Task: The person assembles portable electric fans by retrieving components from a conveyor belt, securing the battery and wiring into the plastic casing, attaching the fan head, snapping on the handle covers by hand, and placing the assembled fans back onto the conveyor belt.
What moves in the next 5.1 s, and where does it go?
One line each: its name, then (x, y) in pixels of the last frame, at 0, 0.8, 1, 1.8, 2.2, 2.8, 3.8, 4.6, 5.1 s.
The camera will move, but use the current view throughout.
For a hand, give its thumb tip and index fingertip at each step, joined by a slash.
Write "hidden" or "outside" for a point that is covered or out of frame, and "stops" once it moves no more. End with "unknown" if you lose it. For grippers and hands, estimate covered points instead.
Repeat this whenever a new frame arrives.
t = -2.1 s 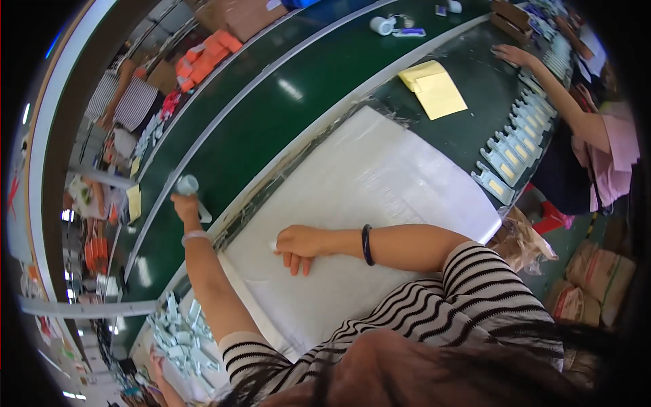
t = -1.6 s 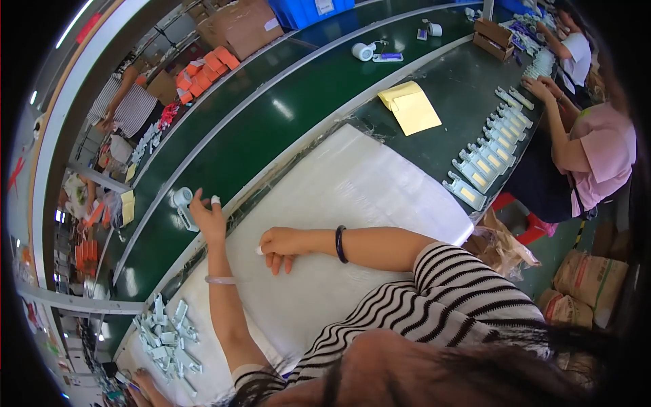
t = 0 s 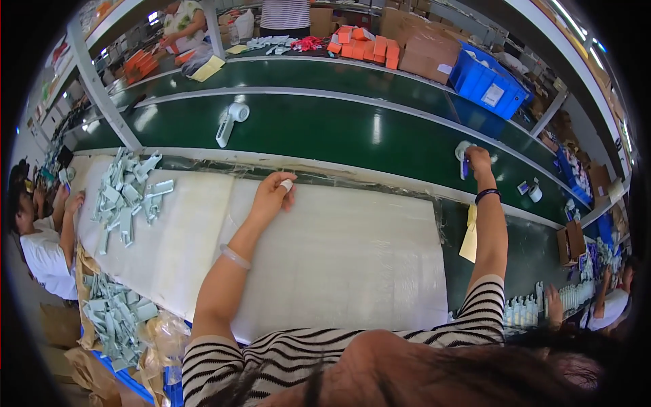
mint fan with purple battery: (465, 159) (343, 218) (358, 229) (367, 264) (360, 248) (354, 254) (362, 258) stops
left hand: (288, 184)/(295, 176) (354, 231)/(358, 212) (359, 248)/(369, 237) (365, 254)/(377, 236) (367, 238)/(372, 238) (355, 255)/(369, 235) (359, 270)/(371, 246) (367, 262)/(377, 245) (368, 262)/(375, 251)
right hand: (466, 150)/(463, 151) (381, 231)/(376, 206) (387, 243)/(385, 215) (376, 283)/(372, 277) (394, 258)/(395, 249) (381, 262)/(382, 253) (376, 267)/(375, 258) stops

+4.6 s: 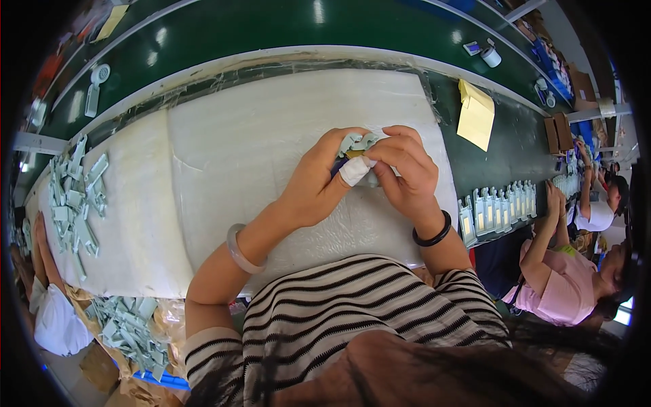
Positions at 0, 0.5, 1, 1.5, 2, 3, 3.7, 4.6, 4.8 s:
mint fan with purple battery: (355, 154) (355, 155) (357, 153) (307, 125) (154, 57) (109, 53) stops
mint fan with purple battery: (484, 53) (484, 53) (484, 53) (484, 53) (484, 53) (484, 53) (444, 32) (429, 38) (430, 48)
left hand: (361, 161)/(365, 136) (361, 160)/(364, 143) (358, 136)/(362, 140) (295, 97)/(294, 95) (139, 69)/(147, 66) unknown
right hand: (373, 160)/(370, 152) (372, 162)/(369, 155) (378, 153)/(378, 133) (347, 171)/(348, 121) (343, 182)/(336, 148) (376, 119)/(372, 91) (439, 27)/(445, 19) (417, 23)/(413, 26) (406, 32)/(400, 32)

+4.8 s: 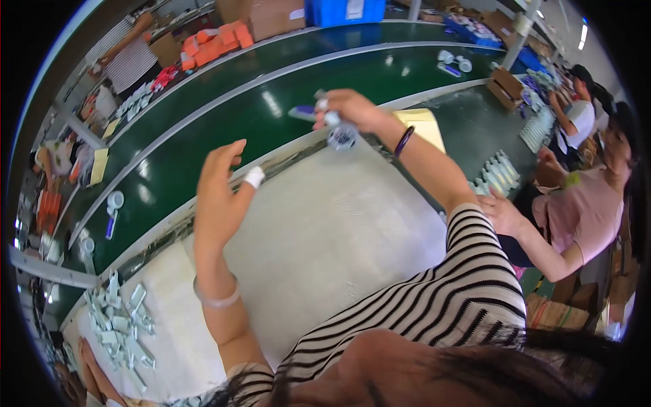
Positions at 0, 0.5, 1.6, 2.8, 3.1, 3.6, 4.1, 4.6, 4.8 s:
mint fan with purple battery: (328, 122) (369, 227) (305, 230) (300, 234) (301, 235) (299, 237) (299, 233) stops
left hand: (254, 182)/(240, 150) (301, 226)/(301, 206) (296, 218)/(311, 213) (330, 243)/(321, 220) (330, 242)/(321, 221) (331, 241)/(325, 220) (333, 237)/(326, 218) (331, 237)/(329, 220) (323, 233)/(326, 217)
right hand: (320, 107)/(316, 111) (323, 202)/(316, 220) (342, 220)/(333, 212) (340, 229)/(334, 224) (340, 229)/(334, 225) (342, 232)/(333, 227) stops

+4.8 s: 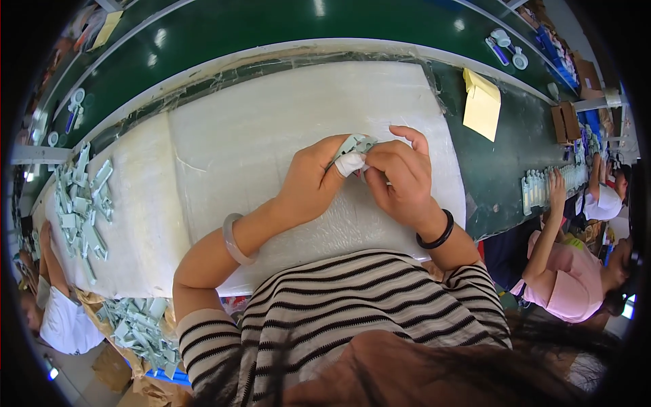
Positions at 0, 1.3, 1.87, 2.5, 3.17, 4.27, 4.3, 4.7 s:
mint fan with purple battery: (355, 152) (359, 123) (360, 135) (353, 142) stops
left hand: (356, 156)/(364, 138) (338, 133)/(338, 129) (352, 163)/(345, 154) (340, 156)/(341, 153) (338, 166)/(340, 161) (342, 171)/(343, 157) (341, 169)/(342, 156) (337, 166)/(341, 153)
right hand: (371, 167)/(367, 161) (392, 126)/(406, 91) (390, 143)/(394, 97) (382, 150)/(386, 102) (386, 154)/(378, 106) (379, 142)/(368, 104) (380, 143)/(369, 104) (379, 154)/(378, 102)

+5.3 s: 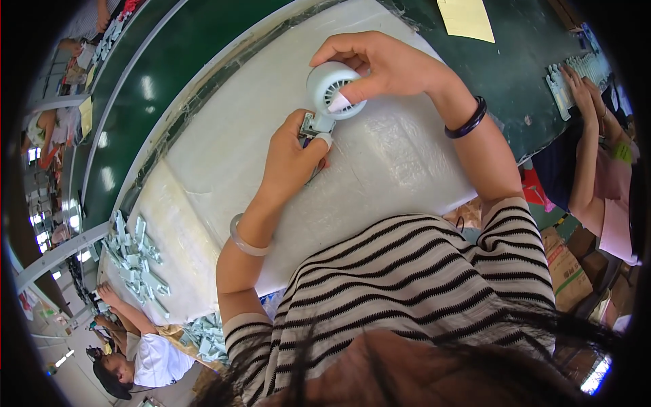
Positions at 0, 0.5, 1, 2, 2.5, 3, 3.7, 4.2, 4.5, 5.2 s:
mint fan with purple battery: (324, 114) (320, 133) (268, 144) (219, 86) (177, 142) (187, 135) (177, 145) (177, 135) (183, 135) (193, 126)
mint plastic handle cover: hidden hidden hidden (140, 258) (152, 170) (271, 129) (205, 152) (204, 140) (214, 139) (224, 128)
left hand: (325, 138)/(324, 129) (319, 127)/(325, 125) (278, 82)/(307, 88) (261, 45)/(256, 49) (192, 76)/(202, 78) (183, 97)/(199, 85) (194, 91)/(195, 86) (222, 89)/(202, 84) (218, 89)/(198, 81) (220, 93)/(198, 87)
right hand: (340, 99)/(315, 69) (328, 99)/(317, 83) (269, 57)/(286, 69) (153, 207)/(146, 208) (245, 65)/(227, 47) (323, 109)/(303, 93) (261, 131)/(238, 109) (262, 122)/(243, 95) (260, 109)/(260, 114) (249, 125)/(257, 116)

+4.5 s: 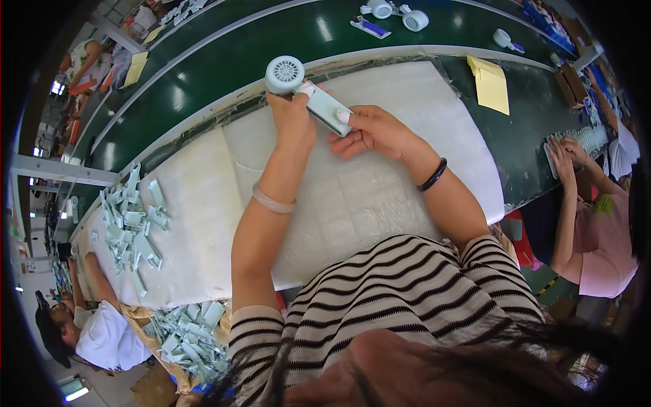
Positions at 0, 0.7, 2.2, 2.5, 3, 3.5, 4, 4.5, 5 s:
mint fan with purple battery: (306, 94) (313, 93) (288, 74) (227, 57) (196, 73) stops
mint plastic handle cover: (328, 110) (333, 107) (302, 86) (225, 82) (192, 85) stops
mint fan with purple battery: (373, 18) (373, 18) (373, 18) (373, 18) (373, 18) outside (460, 14) (319, 138) (338, 108)
left hand: (309, 87)/(292, 74) (303, 93)/(283, 81) (268, 78)/(268, 71) (221, 64)/(202, 55) (306, 34)/(287, 41) (308, 47)/(289, 42) (323, 67)/(321, 58) (319, 133)/(335, 125) (319, 107)/(322, 86)
right hand: (342, 115)/(332, 122) (329, 123)/(329, 123) (340, 103)/(332, 115) (340, 126)/(333, 123) (340, 131)/(332, 128) (330, 129)/(327, 130) (343, 115)/(338, 97) (355, 122)/(340, 117) (357, 113)/(342, 127)

